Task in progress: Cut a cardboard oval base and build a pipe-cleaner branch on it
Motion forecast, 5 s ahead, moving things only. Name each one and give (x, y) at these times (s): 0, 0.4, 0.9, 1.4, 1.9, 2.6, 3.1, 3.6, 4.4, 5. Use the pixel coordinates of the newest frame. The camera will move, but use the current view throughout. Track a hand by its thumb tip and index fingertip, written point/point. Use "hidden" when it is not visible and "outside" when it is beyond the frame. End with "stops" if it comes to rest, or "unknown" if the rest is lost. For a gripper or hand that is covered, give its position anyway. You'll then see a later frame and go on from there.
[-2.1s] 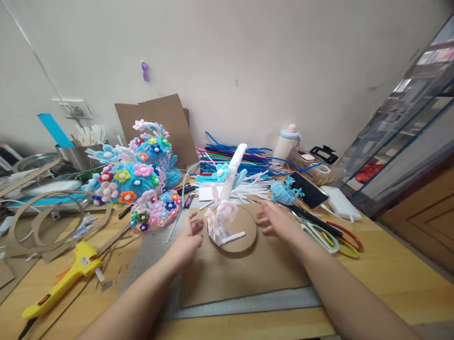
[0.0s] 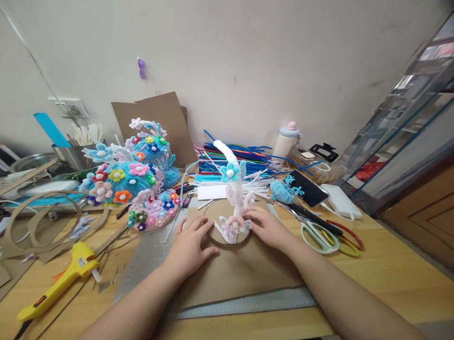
left hand: (217, 250)/(217, 223) (216, 254)/(217, 223) (217, 250)/(215, 221) (220, 244)/(212, 211) (219, 245)/(211, 210) (214, 241)/(213, 214) (222, 143)/(224, 154) (245, 146)/(249, 150) (243, 137)/(248, 147) (205, 207)/(206, 190)
right hand: (247, 222)/(240, 220) (247, 225)/(238, 218) (246, 227)/(237, 227) (248, 226)/(238, 228) (242, 230)/(236, 228) (231, 236)/(229, 235) stops

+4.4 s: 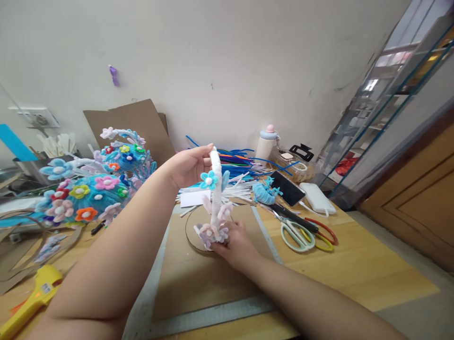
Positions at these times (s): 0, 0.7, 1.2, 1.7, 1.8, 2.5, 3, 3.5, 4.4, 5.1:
white pipe-cleaner branch on oval cardboard base: (213, 217) (211, 219) (216, 222) (213, 227) (211, 227) (213, 229) (215, 226) (214, 226) (214, 226) (215, 219)
brown cardboard sheet: (211, 267) (211, 267) (214, 272) (216, 275) (216, 276) (218, 275) (218, 275) (218, 275) (219, 276) (215, 267)
left hand: (214, 146)/(218, 156) (184, 216)/(186, 199) (182, 248)/(189, 216) (177, 249)/(184, 220) (173, 246)/(181, 221) (174, 244)/(181, 223) (190, 247)/(193, 234) (194, 248)/(195, 241) (187, 249)/(186, 222) (187, 261)/(184, 214)

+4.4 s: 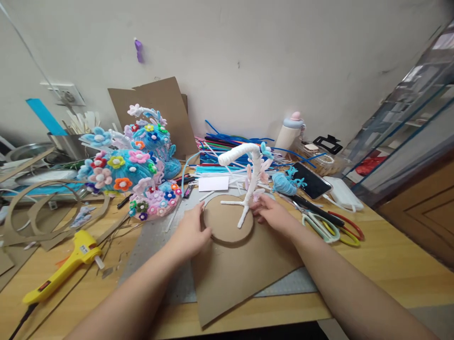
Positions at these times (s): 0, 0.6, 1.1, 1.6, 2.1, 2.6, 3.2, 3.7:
white pipe-cleaner branch on oval cardboard base: (234, 209) (235, 203) (237, 199) (239, 205) (235, 210) (235, 213) stops
brown cardboard sheet: (240, 255) (236, 246) (236, 245) (237, 247) (238, 243) stops
left hand: (208, 228)/(206, 202) (206, 239)/(204, 195) (213, 249)/(206, 194) (219, 246)/(218, 198) (223, 252)/(215, 200) (225, 225)/(224, 204) (234, 226)/(229, 204) (236, 228)/(229, 205)
right hand: (257, 209)/(249, 199) (251, 217)/(246, 191) (258, 210)/(256, 188) (256, 210)/(254, 189) (254, 213)/(247, 192) (248, 212)/(236, 201) (237, 220)/(231, 203) (240, 212)/(231, 203)

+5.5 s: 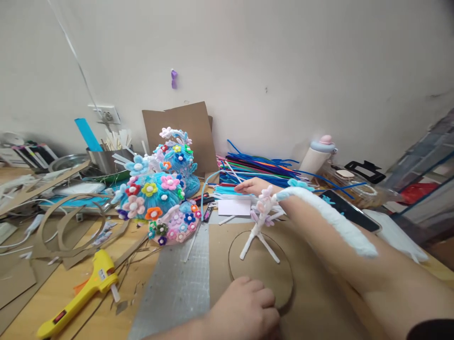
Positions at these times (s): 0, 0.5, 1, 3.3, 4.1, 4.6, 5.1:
bundle of light blue pipe cleaners: (245, 191) (245, 191) (248, 189) (246, 188) (246, 191) (246, 191) (249, 182)
left hand: (282, 337)/(268, 321) (278, 330)/(270, 318) (283, 332)/(269, 319) (279, 332)/(269, 318) (277, 328)/(270, 318) stops
right hand: (243, 189)/(236, 189) (242, 195)/(237, 189) (243, 186)/(241, 187) (230, 191)/(226, 189) (225, 192)/(223, 190) (227, 189)/(226, 187) (232, 176)/(231, 175)

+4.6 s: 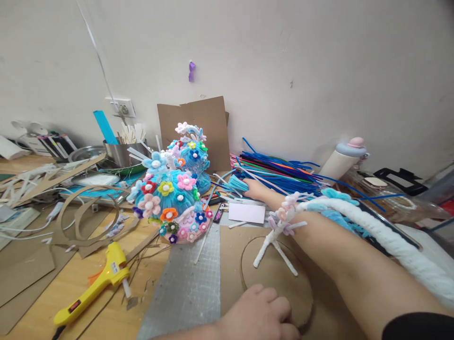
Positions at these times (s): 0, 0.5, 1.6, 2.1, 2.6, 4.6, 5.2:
bundle of light blue pipe cleaners: (260, 193) (263, 184) (312, 129) (294, 168) (274, 210) stops
left hand: outside/(287, 335) outside/(286, 335) outside/(288, 334) outside/(291, 337) (282, 329)/(288, 321) (246, 226)/(245, 210) (245, 227)/(245, 225)
right hand: (239, 189)/(238, 186) (245, 176)/(245, 175) (312, 103)/(298, 119) unknown

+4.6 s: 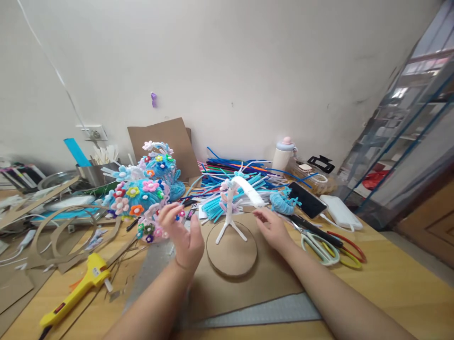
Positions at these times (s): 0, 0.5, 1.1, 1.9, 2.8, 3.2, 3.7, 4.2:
left hand: (198, 211)/(196, 201) (210, 219)/(212, 218) (227, 244)/(227, 224) (235, 244)/(229, 225) (236, 245)/(229, 225) (233, 241)/(229, 226) (231, 238)/(229, 226) (218, 229)/(217, 215)
right hand: (259, 220)/(253, 216) (252, 229)/(243, 221) (238, 237)/(234, 222) (235, 236)/(231, 224) (235, 233)/(232, 225) (235, 234)/(232, 224) (236, 234)/(232, 225) (249, 221)/(242, 213)

